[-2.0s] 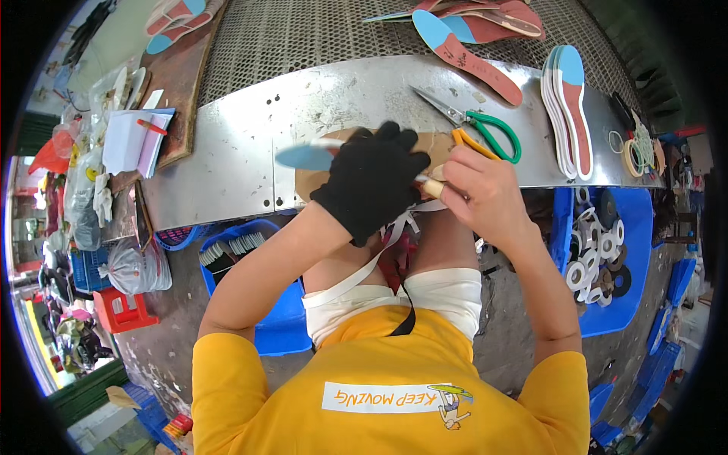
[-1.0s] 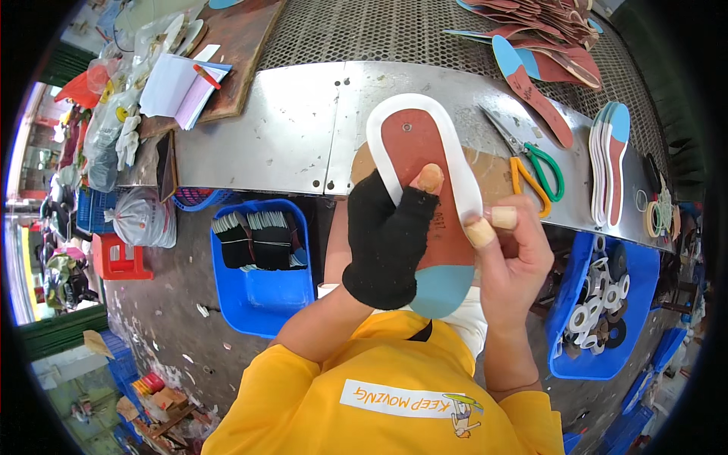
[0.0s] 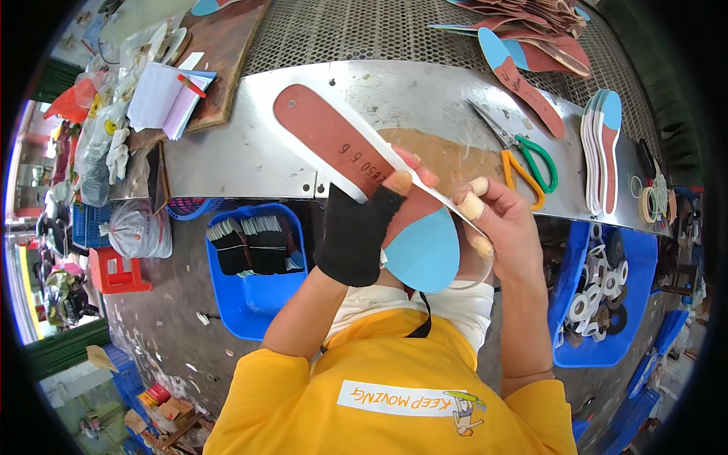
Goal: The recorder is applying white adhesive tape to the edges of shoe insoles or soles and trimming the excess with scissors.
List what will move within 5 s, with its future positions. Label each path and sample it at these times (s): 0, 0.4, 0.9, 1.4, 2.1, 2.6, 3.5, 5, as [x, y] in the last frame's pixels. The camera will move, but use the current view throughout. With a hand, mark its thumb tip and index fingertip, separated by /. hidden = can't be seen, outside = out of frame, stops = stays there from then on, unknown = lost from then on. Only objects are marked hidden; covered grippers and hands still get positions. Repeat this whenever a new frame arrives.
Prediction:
scissors with green and orange handles: [511, 146] [511, 146] [505, 193] [461, 243] [498, 143] stops
red and blue insole with white edging: [371, 180] [388, 219] [367, 196] [378, 194] [412, 182] [459, 167] [465, 229] [462, 184]
white adhesive tape strip: [457, 213] [446, 233] [407, 168] [421, 166] hidden hidden hidden hidden
left hand: [400, 176]/[410, 161] [407, 203]/[422, 206] [360, 164]/[379, 153] [372, 162]/[389, 157] [429, 168]/[444, 168] [443, 211]/[431, 215] [462, 235]/[463, 229] [446, 231]/[439, 203]
right hand: [463, 199]/[459, 200] [493, 179]/[487, 174] [492, 234]/[503, 206] [441, 276]/[466, 250] [448, 206]/[459, 217] [480, 185]/[478, 183] [483, 122]/[458, 137] [455, 153]/[485, 93]

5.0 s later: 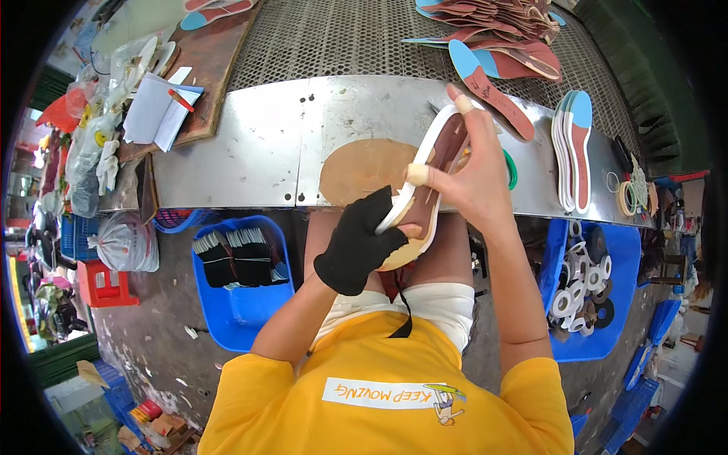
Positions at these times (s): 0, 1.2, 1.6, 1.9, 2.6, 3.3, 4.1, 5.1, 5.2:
red and blue insole with white edging: [428, 184] [579, 126] [582, 143] stops
red and blue insole with handwritten marks: [489, 91] [489, 91] [447, 83] [372, 151] [383, 150] [388, 167] [364, 164] [385, 168] [386, 167]
white adhesive tape strip: hidden [393, 168] [390, 191] [388, 201] [484, 254] [425, 248] [359, 226] [373, 234] [373, 234]
left hand: [416, 230]/[409, 204] [393, 193]/[402, 191] [377, 212]/[392, 223] [373, 215]/[395, 231] [310, 236]/[298, 228] [339, 160]/[333, 140] [341, 160]/[336, 145] [361, 166]/[372, 151] [365, 167]/[375, 152]
right hand: [420, 157]/[448, 100] [568, 143]/[589, 131] [467, 123]/[480, 97] [409, 192]/[393, 167] [536, 183]/[532, 170] [452, 164]/[448, 158] [357, 148]/[357, 137] [393, 163]/[403, 161] [395, 165]/[405, 164]

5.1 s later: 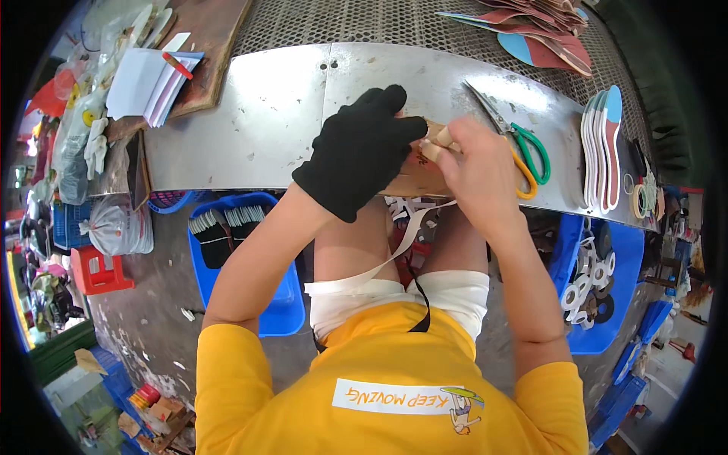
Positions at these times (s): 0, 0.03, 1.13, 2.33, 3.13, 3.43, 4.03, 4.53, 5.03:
scissors with green and orange handles: [510, 135] [510, 135] [510, 135] [510, 135] [510, 135] [510, 135] [513, 136] [472, 254] [478, 246]
red and blue insole with handwritten marks: [423, 150] [424, 149] [445, 175] [422, 185] [394, 174] [371, 168] [394, 206] [381, 186] [396, 191]
white adhesive tape strip: [412, 227] [412, 227] [454, 237] [483, 200] [472, 204] [462, 200] [447, 201] [423, 156] [437, 168]
left hand: [405, 148]/[421, 132] [409, 149]/[423, 134] [465, 176]/[465, 160] [448, 166]/[444, 132] [441, 173]/[450, 165] [422, 163]/[429, 154] [395, 170]/[419, 170] [371, 140]/[388, 135] [394, 154]/[412, 151]
right hand: [440, 147]/[451, 147] [441, 150]/[452, 150] [496, 190]/[504, 183] [478, 217]/[490, 211] [471, 174]/[465, 173] [466, 197]/[464, 199] [525, 168]/[533, 150] [451, 301]/[466, 257] [443, 274]/[475, 246]

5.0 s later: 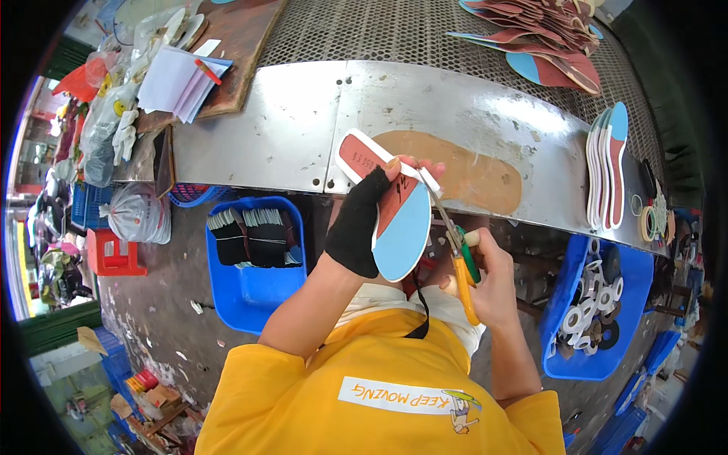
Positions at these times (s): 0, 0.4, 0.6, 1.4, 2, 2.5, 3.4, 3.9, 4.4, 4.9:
scissors with green and orange handles: [457, 248] [522, 190] [514, 164] stops
red and blue insole with handwritten marks: [392, 199] [400, 192] [404, 187] [450, 220] [447, 240] [445, 177] [455, 177] [442, 166] [529, 107] [607, 169]
white adhesive tape strip: [427, 179] hidden hidden hidden hidden hidden hidden hidden [462, 215] [382, 133]
left hand: [388, 164]/[405, 163] [400, 163]/[418, 164] [434, 176]/[450, 177] [471, 216]/[466, 216] [457, 253]/[487, 246] [454, 187]/[456, 157] [450, 225]/[445, 194] [440, 219]/[437, 185] [420, 172]/[459, 160] [395, 135]/[410, 140]
right hand: [431, 278]/[465, 255] [518, 214]/[529, 209] [481, 198]/[485, 200] [482, 146]/[495, 157] [518, 124]/[470, 142] [477, 183]/[476, 184] [478, 133]/[500, 93] [476, 151]/[477, 132] [557, 167]/[573, 143] [575, 118]/[587, 108]

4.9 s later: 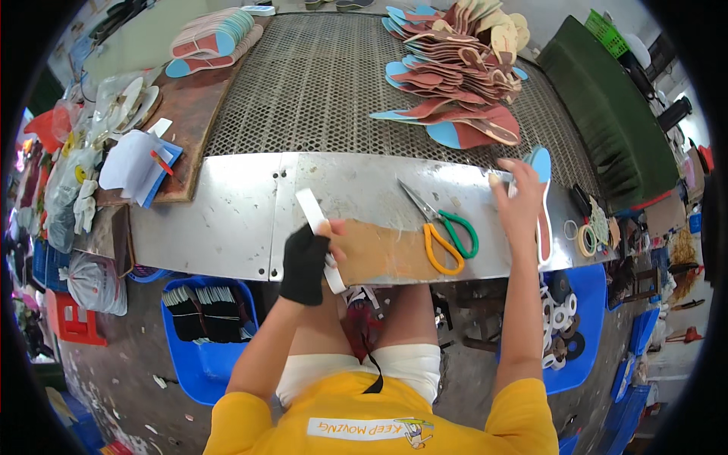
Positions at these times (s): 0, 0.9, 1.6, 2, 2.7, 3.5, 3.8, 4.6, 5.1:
red insole with blue toe: hidden hidden hidden [358, 30] [336, 181] [328, 216] [289, 204] [325, 242] [362, 236]
red insole with blue toe: hidden hidden hidden [360, 27] [336, 171] [349, 187] [392, 152] [383, 166] [383, 166]
white adhesive tape strip: [316, 225] [323, 232] [322, 233] [319, 233] [300, 235] [315, 247] [320, 287] [345, 285] [359, 285]
left hand: [326, 227]/[341, 228] [332, 238]/[345, 241] [334, 242]/[343, 237] [331, 242]/[339, 244] [316, 226]/[318, 219] [322, 224]/[334, 216] [278, 239]/[306, 213] [339, 275]/[344, 241] [367, 300]/[374, 287]
right hand: [493, 178]/[503, 166] [598, 230]/[619, 259] [425, 84]/[427, 76] [395, 42]/[398, 31] [353, 208]/[365, 187] [377, 222]/[372, 194] [428, 191]/[426, 177] [419, 299]/[421, 285] [394, 273]/[397, 239]

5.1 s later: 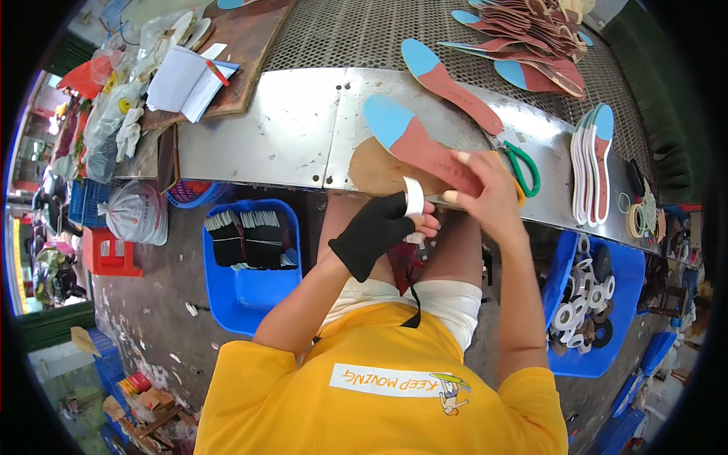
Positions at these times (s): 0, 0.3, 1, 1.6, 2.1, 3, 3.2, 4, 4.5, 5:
red insole with blue toe: [422, 148] [413, 144] [408, 157] [396, 158] [397, 154] [402, 151] [401, 158] [399, 155] [419, 160] [423, 161]
white adhesive tape strip: [414, 199] [444, 195] [473, 196] [429, 221] [427, 178] [439, 185] [442, 210] [421, 142] [425, 144] [439, 160]
left hand: [421, 215]/[429, 205] [442, 229]/[451, 219] [363, 147]/[371, 121] [373, 155]/[373, 137] [110, 312]/[96, 341] [371, 153]/[369, 124] [377, 149]/[379, 128] [380, 148]/[381, 130] [386, 147]/[413, 135] [406, 153]/[418, 138]
right hand: [451, 192]/[457, 156] [451, 192]/[447, 189] [477, 184]/[479, 175] [436, 180]/[433, 173] [420, 177]/[424, 172] [430, 177]/[434, 170] [438, 144]/[436, 141] [404, 143]/[410, 134] [437, 152]/[441, 146] [447, 162]/[453, 159]

